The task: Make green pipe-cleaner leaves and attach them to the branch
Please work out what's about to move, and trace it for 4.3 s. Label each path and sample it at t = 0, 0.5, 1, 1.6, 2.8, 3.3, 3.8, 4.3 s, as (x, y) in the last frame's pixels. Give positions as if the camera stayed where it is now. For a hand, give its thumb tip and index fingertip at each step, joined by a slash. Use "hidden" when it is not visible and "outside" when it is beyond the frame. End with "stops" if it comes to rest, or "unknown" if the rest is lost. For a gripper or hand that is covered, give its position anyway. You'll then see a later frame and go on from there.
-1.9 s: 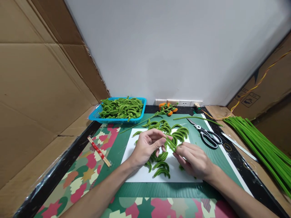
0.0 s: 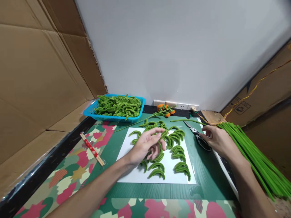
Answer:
black and white scissors: (198, 135) (198, 135) (190, 127) (180, 135) (177, 140) stops
green pipe-cleaner leaf: (163, 136) (155, 133) (152, 129) (154, 132) (153, 137) (156, 141) stops
left hand: (164, 133)/(165, 134) (157, 129)/(159, 134) (153, 126)/(156, 132) (157, 130)/(155, 135) (160, 131)/(157, 135) (166, 138)/(163, 140) (169, 141)/(164, 142) (169, 141)/(164, 144)
right hand: (199, 132)/(201, 132) (203, 139)/(200, 130) (195, 132)/(194, 121) (185, 140)/(181, 128) (181, 146)/(179, 135) (181, 145)/(177, 134) stops

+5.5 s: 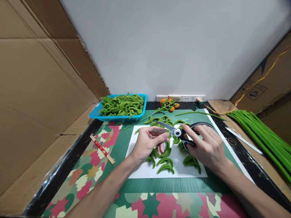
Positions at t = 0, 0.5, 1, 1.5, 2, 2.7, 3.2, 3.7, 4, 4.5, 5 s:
black and white scissors: (183, 134) (204, 120) (204, 123) (204, 125) (203, 127) (205, 127) (204, 118) (186, 136) stops
green pipe-cleaner leaf: hidden (149, 130) (147, 128) (146, 126) (161, 141) (160, 136) (156, 134) (153, 129) (152, 129) (154, 129) hidden
left hand: (171, 134)/(167, 133) (153, 118)/(156, 122) (143, 117)/(144, 118) (151, 116)/(151, 118) (167, 127)/(168, 130) (163, 128)/(164, 134) (160, 126)/(161, 131) (155, 123)/(157, 128) stops
right hand: (191, 136)/(182, 125) (205, 124)/(203, 114) (208, 128)/(206, 120) (207, 129)/(204, 124) (197, 124)/(194, 123) (207, 131)/(205, 125) (201, 127)/(207, 115) (194, 139)/(185, 129) (194, 140)/(185, 131) stops

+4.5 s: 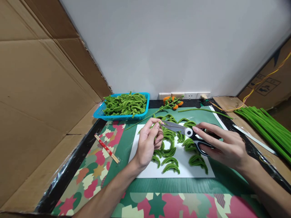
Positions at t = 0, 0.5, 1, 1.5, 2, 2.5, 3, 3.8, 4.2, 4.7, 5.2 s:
black and white scissors: (194, 135) (193, 134) (193, 134) (193, 134) (193, 135) (201, 125) (211, 121) (212, 125) stops
green pipe-cleaner leaf: (158, 128) hidden hidden hidden hidden hidden hidden (168, 146) (173, 149) (175, 150) (176, 156)
left hand: (161, 123)/(161, 126) (160, 123)/(162, 126) (162, 123)/(161, 126) (163, 124)/(161, 128) (163, 124)/(159, 129) (162, 124)/(161, 129) (165, 127)/(162, 133) (181, 139)/(182, 146) (184, 145)/(183, 154) (183, 146)/(183, 152) (187, 159)/(186, 163)
right hand: (202, 139)/(195, 129) (202, 138)/(194, 129) (202, 138)/(194, 130) (203, 138)/(194, 129) (202, 139)/(195, 129) (208, 130)/(201, 119) (217, 125)/(210, 118) (195, 138)/(187, 136) (188, 146)/(187, 153) (187, 146)/(188, 155) (192, 162)/(198, 170)

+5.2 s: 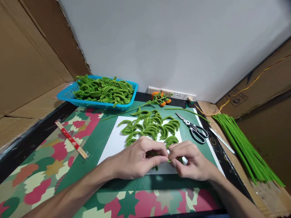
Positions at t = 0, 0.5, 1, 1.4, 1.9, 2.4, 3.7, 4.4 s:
green pipe-cleaner leaf: (157, 155) (153, 149) (160, 139) (160, 138) (161, 138) (162, 139) (170, 140) (170, 139)
left hand: (167, 159)/(165, 162) (167, 149)/(164, 153) (164, 141)/(163, 140) (164, 140)/(163, 140) (164, 139)/(163, 141) (164, 138)/(160, 145) (162, 133)/(159, 144) (163, 136)/(160, 138)
right hand: (172, 162)/(176, 170) (169, 151)/(166, 153) (176, 141)/(175, 145) (177, 142)/(173, 142) (175, 144)/(171, 144) (176, 144)/(174, 147) (180, 141)/(180, 150) (181, 142)/(179, 147)

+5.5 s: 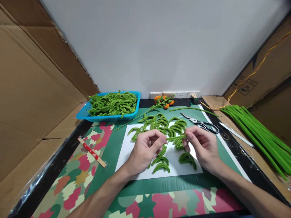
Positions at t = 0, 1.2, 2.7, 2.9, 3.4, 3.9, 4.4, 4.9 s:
green pipe-cleaner leaf: (176, 139) (180, 138) (174, 145) (171, 140) stops
left hand: (168, 136)/(164, 145) (173, 144)/(173, 150) (174, 148)/(176, 142) (172, 143)/(173, 140) (172, 142)/(170, 139) (172, 142)/(168, 141) (151, 124)/(147, 129) (169, 142)/(172, 134)
right hand: (186, 134)/(186, 141) (178, 143)/(177, 139) (170, 147)/(170, 147) (171, 147)/(168, 144) (171, 147)/(167, 142) (174, 145)/(169, 140) (179, 142)/(173, 138) (177, 143)/(173, 140)

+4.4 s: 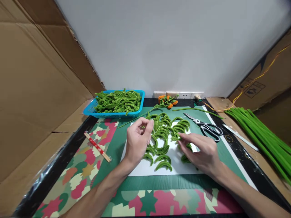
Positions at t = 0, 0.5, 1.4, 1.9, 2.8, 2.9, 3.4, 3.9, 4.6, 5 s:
green pipe-cleaner leaf: (176, 139) (174, 137) (172, 139) (171, 142) (173, 142) (174, 142) (172, 144) (176, 146) (175, 142) (173, 143)
left hand: (155, 122)/(150, 126) (172, 140)/(175, 132) (172, 137)/(172, 140) (171, 142)/(174, 141) (174, 143)/(176, 149) (175, 144)/(177, 149) (176, 146)/(175, 151) (177, 146)/(173, 148) stops
right hand: (181, 141)/(176, 136) (180, 141)/(176, 138) (181, 150)/(175, 148) (184, 149)/(177, 148) (186, 149)/(178, 148) (186, 150)/(178, 149) (184, 152)/(176, 149) (184, 148)/(180, 149) (180, 143)/(178, 144) (179, 144)/(178, 146)

